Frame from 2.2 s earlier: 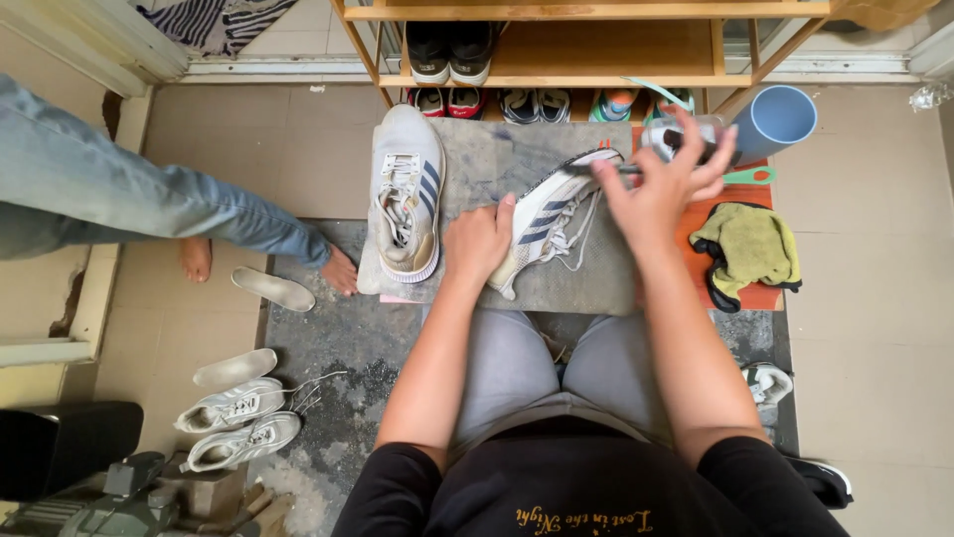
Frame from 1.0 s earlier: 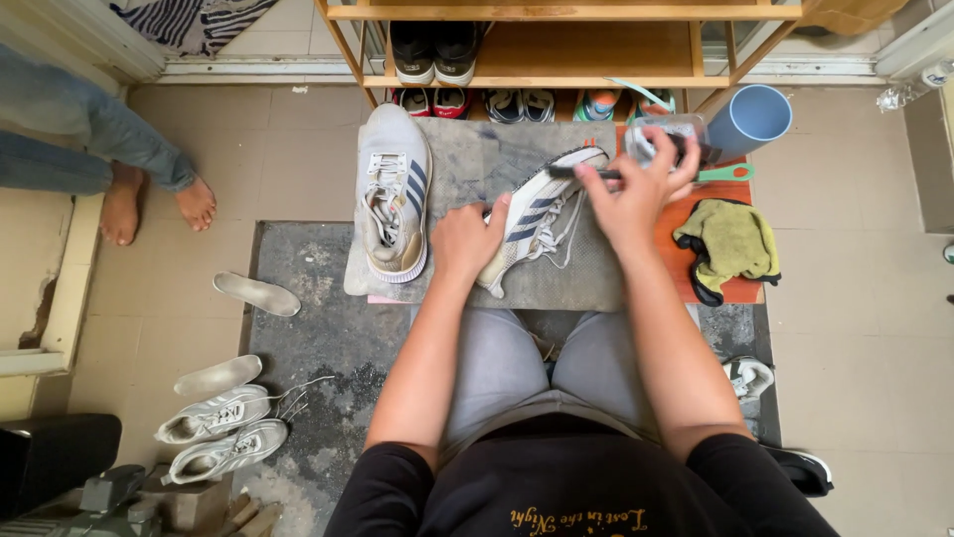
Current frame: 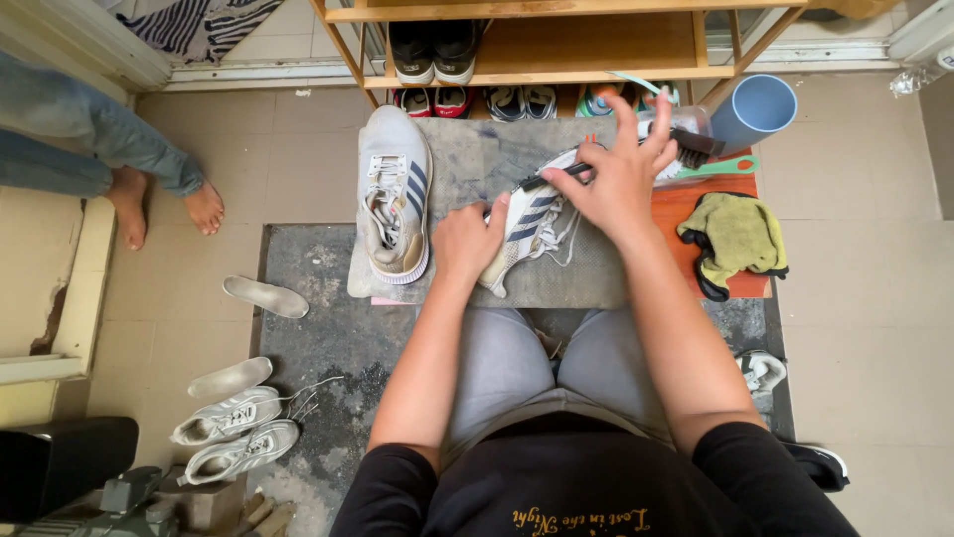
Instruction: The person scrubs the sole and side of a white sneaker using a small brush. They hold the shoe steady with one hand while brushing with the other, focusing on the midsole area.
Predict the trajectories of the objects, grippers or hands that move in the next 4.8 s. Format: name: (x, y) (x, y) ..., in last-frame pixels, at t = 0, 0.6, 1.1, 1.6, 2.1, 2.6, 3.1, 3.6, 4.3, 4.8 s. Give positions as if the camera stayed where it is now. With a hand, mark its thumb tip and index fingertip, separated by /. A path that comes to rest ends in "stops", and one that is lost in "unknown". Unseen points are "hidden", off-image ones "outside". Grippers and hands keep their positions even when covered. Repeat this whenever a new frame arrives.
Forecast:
small black brush: (559, 175) (609, 151) (583, 174) (555, 206) (575, 190) (577, 192) (590, 168) (562, 199) (609, 175) (619, 168)
right hand: (544, 168)/(583, 177) (602, 143)/(627, 156) (570, 171)/(601, 176) (538, 203)/(572, 201) (561, 188)/(599, 189) (558, 197)/(599, 187) (578, 163)/(613, 172) (545, 201)/(583, 195) (594, 172)/(628, 186) (612, 164)/(640, 187)

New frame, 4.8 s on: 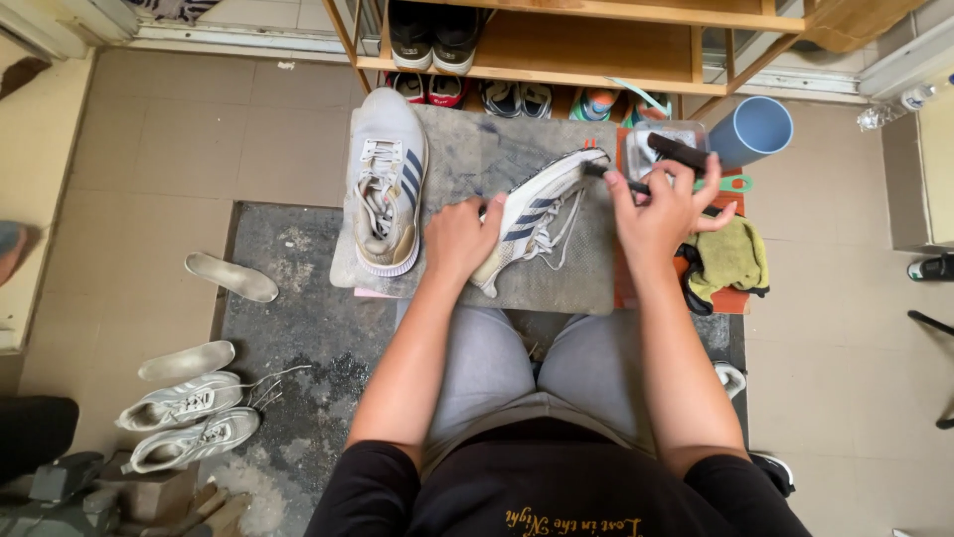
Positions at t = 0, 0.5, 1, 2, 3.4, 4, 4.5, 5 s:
small black brush: (622, 180) (518, 222) (556, 187) (549, 198) (557, 190) (514, 216) (534, 193) (504, 221)
left hand: (502, 203)/(490, 217) (510, 251)/(488, 205) (510, 251)/(484, 207) (511, 253)/(484, 209) (511, 264)/(487, 201) stops
right hand: (615, 176)/(641, 202) (510, 215)/(542, 212) (543, 176)/(578, 192) (536, 195)/(569, 200) (543, 185)/(577, 198) (493, 214)/(520, 217) (512, 193)/(541, 192) (480, 227)/(510, 229)

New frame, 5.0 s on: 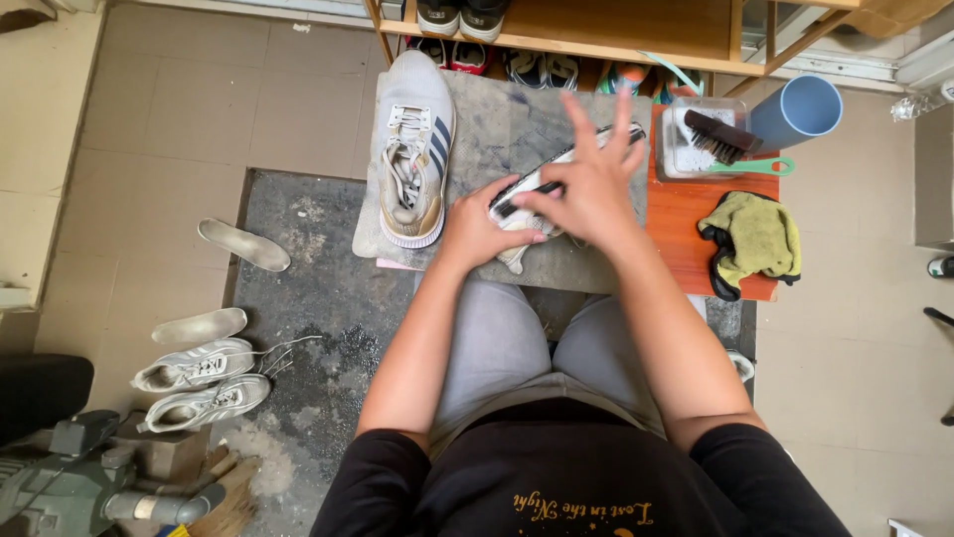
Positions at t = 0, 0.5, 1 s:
small black brush: (537, 194) (587, 167) (571, 182)
right hand: (512, 198)/(542, 202) (568, 162)/(605, 170) (547, 185)/(583, 184)

